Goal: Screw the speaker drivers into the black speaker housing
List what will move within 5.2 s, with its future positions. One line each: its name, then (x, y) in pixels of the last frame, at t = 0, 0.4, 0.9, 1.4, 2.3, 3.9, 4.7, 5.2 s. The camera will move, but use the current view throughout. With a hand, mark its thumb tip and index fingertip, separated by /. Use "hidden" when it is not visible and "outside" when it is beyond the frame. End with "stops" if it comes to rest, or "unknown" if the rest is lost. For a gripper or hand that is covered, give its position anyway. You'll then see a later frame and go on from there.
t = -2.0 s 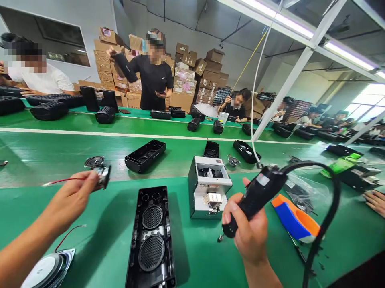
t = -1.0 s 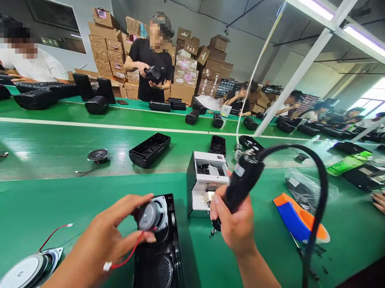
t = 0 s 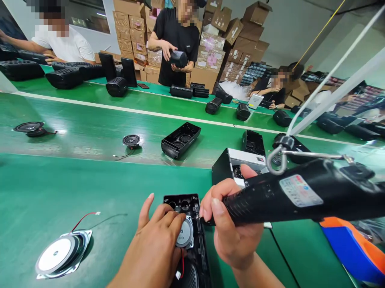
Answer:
black electric screwdriver: (289, 194) (272, 189) (254, 184) (237, 181) outside outside (276, 253) (273, 248)
left hand: (170, 248)/(188, 224) (172, 241)/(191, 219) (169, 244)/(191, 216) (171, 240)/(188, 225) (172, 233)/(185, 215) (176, 243)/(188, 219) (179, 242)/(188, 214) (178, 241)/(188, 232)
right hand: (214, 197)/(245, 166) (209, 194)/(237, 167) (201, 194)/(219, 174) (192, 196)/(209, 180) (325, 210)/outside (290, 258)/(350, 227) (213, 233)/(239, 210) (198, 241)/(219, 218)

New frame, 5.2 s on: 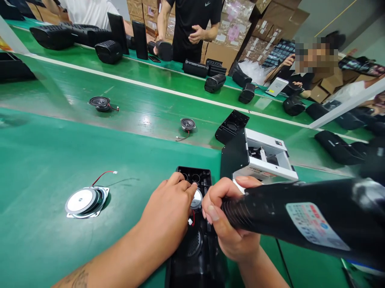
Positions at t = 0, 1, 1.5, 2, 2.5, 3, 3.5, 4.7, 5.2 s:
black electric screwdriver: (295, 214) hidden hidden (361, 284) (365, 286) outside outside outside outside
silver speaker driver with red wire: (86, 202) (86, 202) (74, 214) (135, 228) (195, 242) (186, 244) (187, 240) (188, 238) (185, 237)
left hand: (185, 207)/(194, 202) (103, 203)/(106, 166) (67, 235)/(88, 201) unknown

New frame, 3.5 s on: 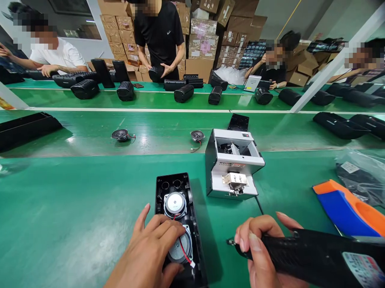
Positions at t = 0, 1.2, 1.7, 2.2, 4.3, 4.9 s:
black electric screwdriver: (319, 258) (323, 256) (328, 225) (345, 164) (244, 196) (231, 181)
left hand: (162, 262)/(186, 240) (165, 256)/(187, 232) (163, 253)/(186, 234) unknown
right hand: (254, 226)/(277, 214) (254, 228)/(279, 212) (260, 207)/(296, 187) (252, 168)/(291, 146) (180, 215)/(198, 186) (179, 209)/(194, 200)

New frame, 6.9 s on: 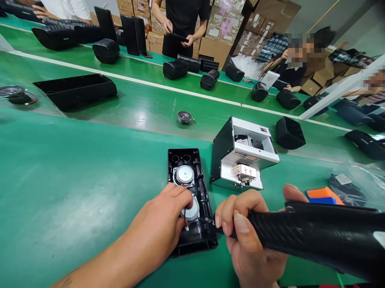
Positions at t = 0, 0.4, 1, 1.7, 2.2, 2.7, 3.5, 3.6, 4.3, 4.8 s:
black electric screwdriver: (307, 234) (301, 229) (295, 224) outside outside outside (279, 278) (273, 280) outside outside
silver speaker driver with red wire: (184, 175) (184, 175) (184, 175) (184, 175) (169, 191) (164, 192) (164, 192) (164, 192) (165, 208) (165, 221)
silver speaker driver with red wire: (191, 209) (191, 209) (192, 207) (186, 206) (191, 213) (196, 215) (196, 215) (196, 215) (196, 215) (189, 203)
black speaker housing: (190, 200) (190, 200) (190, 200) (190, 200) (179, 207) (179, 211) (179, 211) (179, 211) (185, 207) (176, 216)
left hand: (174, 219)/(188, 216) (174, 219)/(187, 218) (177, 220)/(194, 217) (156, 190)/(179, 187) (185, 229)/(170, 227) (186, 234)/(196, 221) (186, 239)/(197, 221) (186, 239)/(197, 221) (183, 207)/(199, 202) (163, 223)/(170, 191)

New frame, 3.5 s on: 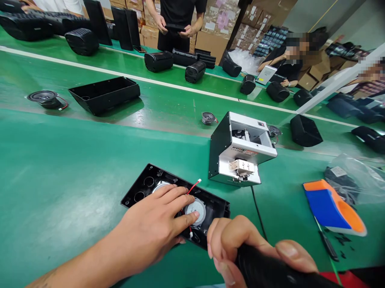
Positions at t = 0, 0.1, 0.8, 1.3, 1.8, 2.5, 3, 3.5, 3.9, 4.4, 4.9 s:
black electric screwdriver: (277, 270) (271, 273) outside outside outside (362, 258) (346, 267) (334, 274) outside (381, 157) (333, 215)
silver speaker driver with red wire: (161, 190) (161, 190) (162, 206) (163, 217) (193, 252) (188, 215) stops
silver speaker driver with red wire: (195, 212) (195, 212) (195, 212) (186, 199) (200, 209) (189, 180) stops
black speaker housing: (177, 208) (177, 208) (182, 203) (173, 212) (199, 231) (191, 211) stops
left hand: (185, 236)/(196, 218) (185, 235)/(196, 218) (182, 204)/(197, 199) (162, 221)/(168, 189) (180, 245)/(195, 201) (187, 250)/(197, 194) (188, 254)/(196, 196) (185, 250)/(195, 195) (170, 238)/(185, 189) (180, 210)/(180, 172) (183, 220)/(182, 174)
right hand: (224, 253)/(231, 264) (220, 254)/(227, 267) (258, 255)/(317, 217) (285, 161)/(372, 141) (306, 187)/outside (258, 214)/(314, 199) unknown

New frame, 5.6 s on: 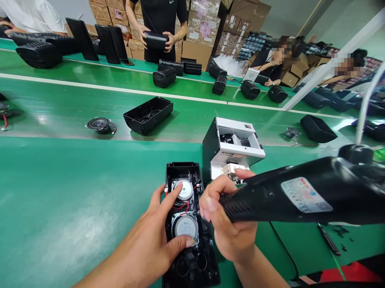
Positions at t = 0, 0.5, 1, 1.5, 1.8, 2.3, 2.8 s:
black electric screwdriver: (289, 196) (253, 192) outside (343, 155) outside (308, 280) (282, 287)
left hand: (181, 233)/(179, 185) (179, 229)/(177, 184) (175, 224)/(169, 186) (176, 226)/(173, 185) (181, 232)/(178, 186) (182, 234)/(179, 185) (184, 236)/(179, 185)
right hand: (207, 196)/(232, 174) (197, 198)/(206, 199) (296, 163)/outside (264, 161)/(309, 138) (322, 264)/outside (241, 253)/(297, 234) (225, 264)/(262, 264)

